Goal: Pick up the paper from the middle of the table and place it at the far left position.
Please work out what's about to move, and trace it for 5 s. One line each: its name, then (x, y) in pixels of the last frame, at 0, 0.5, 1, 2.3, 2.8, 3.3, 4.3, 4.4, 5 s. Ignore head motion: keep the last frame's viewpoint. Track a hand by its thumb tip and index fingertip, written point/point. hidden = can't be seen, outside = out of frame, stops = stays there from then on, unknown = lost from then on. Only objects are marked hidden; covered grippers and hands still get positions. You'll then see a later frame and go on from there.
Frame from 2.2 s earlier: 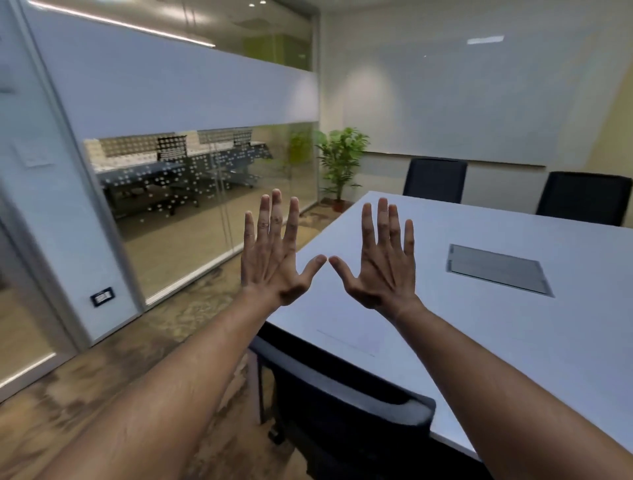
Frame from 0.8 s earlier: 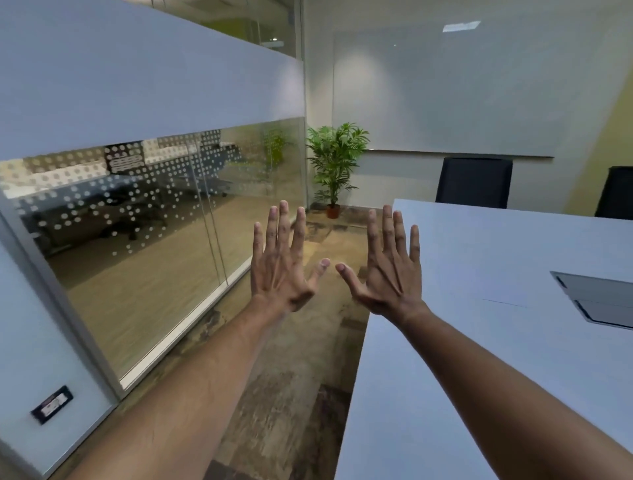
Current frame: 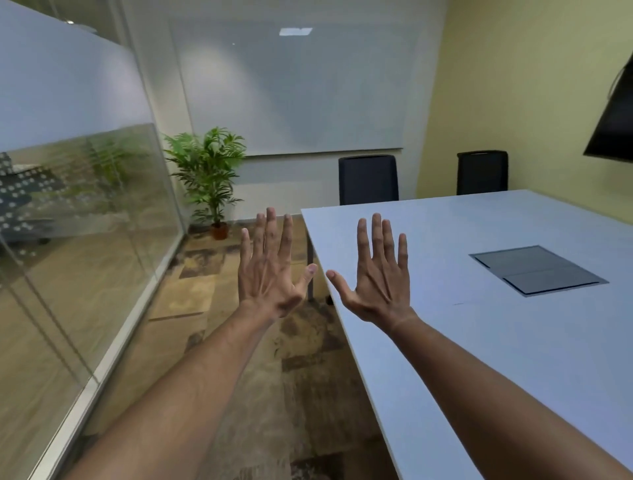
white sheet of paper: (438, 286) (438, 286) (438, 286) (430, 291) (429, 293) (430, 291) (423, 221) (414, 210) (333, 177)
left hand: (313, 264)/(284, 212) (342, 212)/(328, 177) (371, 204)/(371, 179) (418, 276)/(420, 265) (423, 274)/(422, 269) (421, 269)/(419, 270) (403, 204)/(401, 205) (392, 194)/(390, 196) (312, 168)/(311, 169)
right hand: (332, 267)/(366, 220) (350, 216)/(381, 189) (377, 208)/(408, 192) (437, 291)/(452, 302) (433, 294)/(452, 304) (441, 293)/(458, 303) (444, 220)/(442, 218) (435, 208)/(432, 207) (353, 172)/(352, 173)

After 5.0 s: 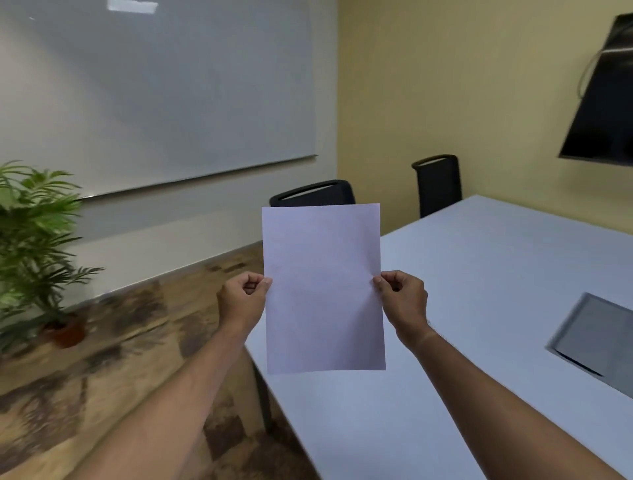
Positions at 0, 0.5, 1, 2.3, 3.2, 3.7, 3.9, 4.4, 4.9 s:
white sheet of paper: (323, 288) (217, 263) (206, 225) (271, 163) (357, 157) (404, 158) (427, 161) (467, 176) (486, 209)
left hand: (266, 279)/(268, 286) (168, 256)/(169, 260) (173, 220)/(171, 223) (257, 155)/(255, 156) (347, 145)/(345, 146) (393, 141)/(392, 142) (416, 142)/(416, 143) (462, 152)/(460, 152) (493, 184)/(491, 185)
right hand: (377, 277)/(374, 279) (266, 254)/(265, 258) (242, 218)/(241, 222) (286, 164)/(286, 165) (362, 153)/(361, 153) (402, 153)/(400, 152) (423, 155)/(420, 154) (460, 169)/(457, 167) (477, 201)/(472, 199)

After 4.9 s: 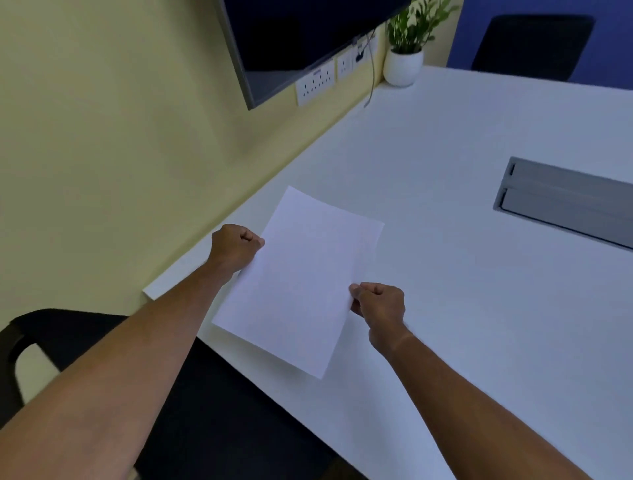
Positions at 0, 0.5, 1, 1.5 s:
white sheet of paper: (301, 277) (299, 292) (299, 296) (296, 301)
left hand: (260, 241)/(258, 247) (271, 262)/(268, 264) (274, 267)/(269, 270) (272, 271)/(268, 273)
right hand: (353, 290)/(352, 301) (338, 308)/(338, 312) (336, 314)/(335, 317) (335, 313)/(332, 315)

